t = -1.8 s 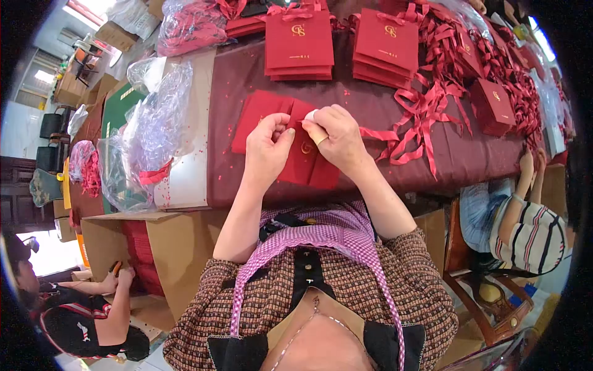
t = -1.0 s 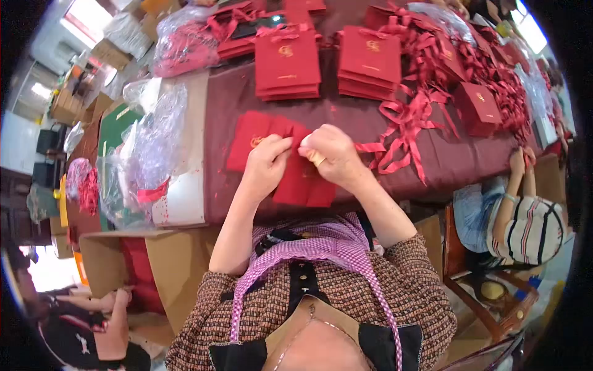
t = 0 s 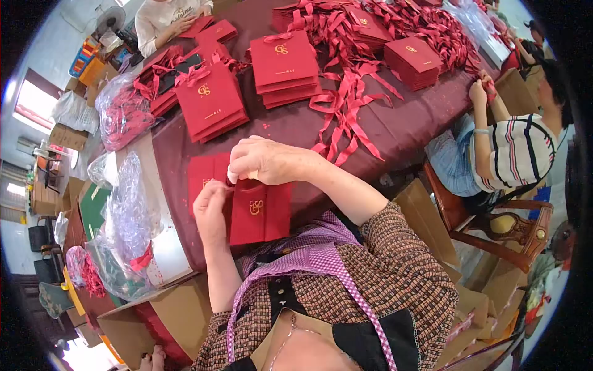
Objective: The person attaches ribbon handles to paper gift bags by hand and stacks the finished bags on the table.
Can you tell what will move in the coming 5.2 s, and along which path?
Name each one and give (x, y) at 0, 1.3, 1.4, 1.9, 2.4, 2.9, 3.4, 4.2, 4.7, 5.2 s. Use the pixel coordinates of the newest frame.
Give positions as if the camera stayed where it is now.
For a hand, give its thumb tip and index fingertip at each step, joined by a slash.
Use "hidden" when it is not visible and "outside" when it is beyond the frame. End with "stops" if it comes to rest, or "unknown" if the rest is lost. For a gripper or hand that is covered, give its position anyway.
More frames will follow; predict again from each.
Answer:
red paper gift bag with gold logo: (260, 210) (246, 192) (242, 190) (247, 180) (246, 176) (242, 171) (240, 170) (247, 177) (253, 190) (257, 210)
red satin ribbon: (287, 167) (255, 159) (258, 149) (257, 148) (234, 160) (235, 157) (234, 159) (247, 164) (246, 191) (238, 202)
left hand: (222, 189)/(226, 190) (216, 199)/(211, 199) (214, 198)/(210, 200) (214, 190)/(211, 189) (219, 188)/(217, 183) (223, 191)/(224, 185) (228, 197)/(227, 189) (240, 203)/(241, 195) (241, 203)/(241, 201) (201, 194)/(207, 196)
right hand: (244, 178)/(237, 180) (295, 155)/(297, 151) (294, 151)/(295, 149) (308, 150)/(296, 143) (260, 184)/(255, 181) (242, 192)/(242, 188) (241, 193)/(246, 192) (257, 201)/(261, 199) (253, 197)/(244, 169) (263, 201)/(261, 191)

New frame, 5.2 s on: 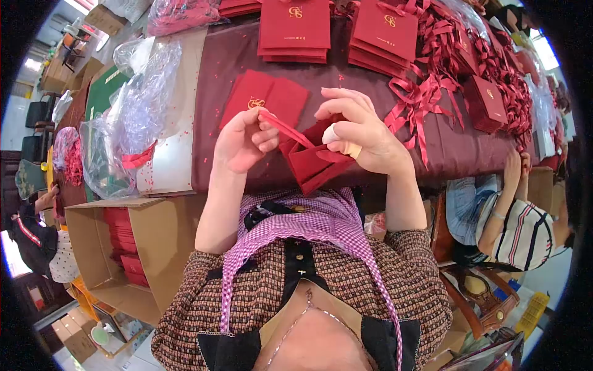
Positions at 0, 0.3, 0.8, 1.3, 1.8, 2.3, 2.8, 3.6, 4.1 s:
red paper gift bag with gold logo: (315, 156) (316, 163) (323, 140) (313, 136) (306, 142) (306, 147) (319, 146) (320, 158) (319, 147)
red satin ribbon: (298, 137) (298, 138) (246, 112) hidden hidden hidden hidden hidden hidden
red satin ribbon: hidden hidden hidden (399, 122) (376, 110) (375, 112) (388, 118) (392, 116) (301, 111)
left hand: (254, 110)/(262, 115) (268, 120)/(299, 117) (284, 122)/(284, 114) (283, 117)/(283, 108) (285, 120)/(285, 108) (292, 123)/(294, 111) (296, 125)/(301, 110) (292, 128)/(294, 126) (266, 128)/(262, 120)
right hand: (329, 150)/(334, 138) (328, 152)/(332, 140) (373, 111)/(370, 99) (377, 112)/(382, 109) (308, 119)/(312, 116) (310, 122)/(313, 118) (317, 121)/(323, 119) (316, 127)/(310, 123) (323, 110)/(320, 107)

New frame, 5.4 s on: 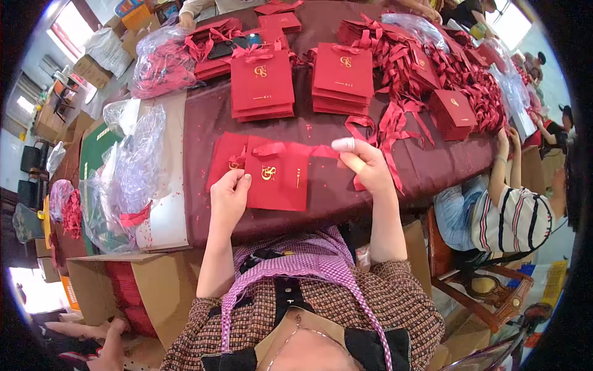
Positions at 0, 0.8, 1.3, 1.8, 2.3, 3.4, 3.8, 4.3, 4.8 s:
red paper gift bag with gold logo: (276, 176) (277, 166) (279, 165) (281, 161) (285, 166) (286, 205) (253, 179) (245, 38) (258, 78)
red satin ribbon: (301, 150) (272, 152) (270, 154) (277, 151) (281, 154) (263, 172) (232, 159) (238, 18) (256, 55)
left hand: (247, 176)/(245, 175) (252, 189)/(250, 172) (256, 191)/(257, 173) (260, 194)/(260, 179) (266, 195)/(267, 188) (261, 197)/(257, 167) (208, 168)/(208, 149) (193, 180)/(192, 172) (206, 179)/(200, 173)
right hand: (342, 156)/(335, 145) (289, 192)/(290, 182) (270, 191)/(274, 185) (269, 190)/(275, 186) (280, 197)/(285, 187) (280, 184)/(278, 177) (291, 198)/(256, 186) (262, 62)/(250, 44) (260, 105)/(258, 84)

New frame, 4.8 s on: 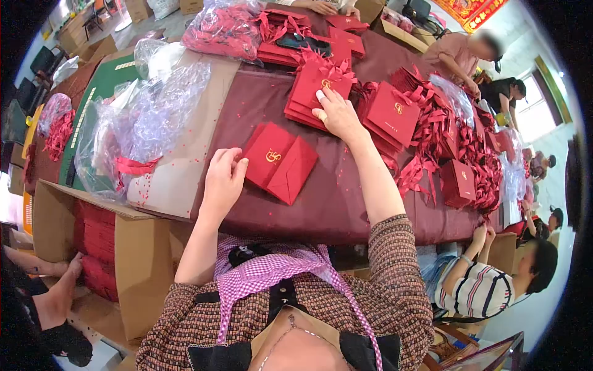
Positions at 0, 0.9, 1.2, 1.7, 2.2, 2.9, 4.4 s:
red paper gift bag with gold logo: (279, 161) (279, 161) (279, 161) (294, 176) (298, 183) (310, 195) (317, 207)
red satin ribbon: (387, 163) (382, 205) (376, 202) (353, 188) (358, 164) (359, 174) (361, 173)
left hand: (245, 160)/(240, 152) (271, 156)/(260, 141) (269, 156)/(260, 144) (263, 162)/(257, 156) (269, 165)/(269, 160) (286, 178)/(287, 165) (297, 180)/(303, 171)
right hand: (314, 112)/(320, 92) (393, 172)/(395, 162) (381, 171)/(382, 163) (371, 175)/(368, 173) (342, 174)/(346, 174) (310, 177)/(313, 171) (314, 184)/(319, 179)

